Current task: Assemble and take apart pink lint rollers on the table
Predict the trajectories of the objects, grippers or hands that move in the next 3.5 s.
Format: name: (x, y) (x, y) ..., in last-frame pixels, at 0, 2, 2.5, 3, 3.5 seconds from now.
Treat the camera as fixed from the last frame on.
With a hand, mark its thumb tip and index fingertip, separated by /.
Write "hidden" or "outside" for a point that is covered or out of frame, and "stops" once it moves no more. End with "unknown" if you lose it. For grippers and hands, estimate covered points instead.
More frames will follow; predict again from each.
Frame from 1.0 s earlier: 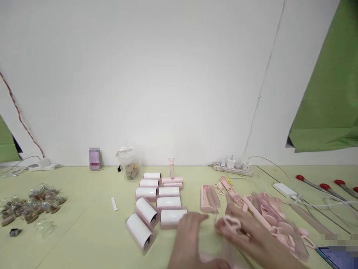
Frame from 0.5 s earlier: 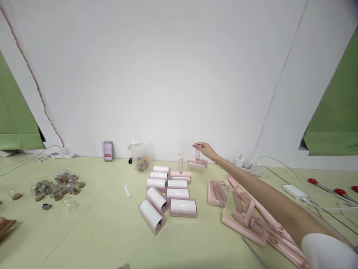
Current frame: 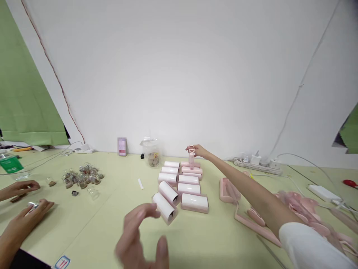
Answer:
white lint roll: (195, 201) (237, 227) (261, 219) (256, 230) (243, 251)
translucent pink roller cover: (195, 208) (226, 223) (206, 229) (199, 223) (199, 223)
pink roller end cap: hidden hidden (243, 208) (239, 216) (230, 217)
pink roller end cap: hidden hidden (250, 223) (246, 234) (238, 263)
left hand: (158, 230)/(151, 212) (230, 195)/(215, 201) (195, 229)/(191, 211) (239, 221)/(235, 205) (225, 210)/(229, 208)
right hand: (187, 149)/(185, 148) (242, 213)/(226, 215) (256, 201)/(242, 198) (252, 209)/(235, 202) (232, 227)/(225, 241)

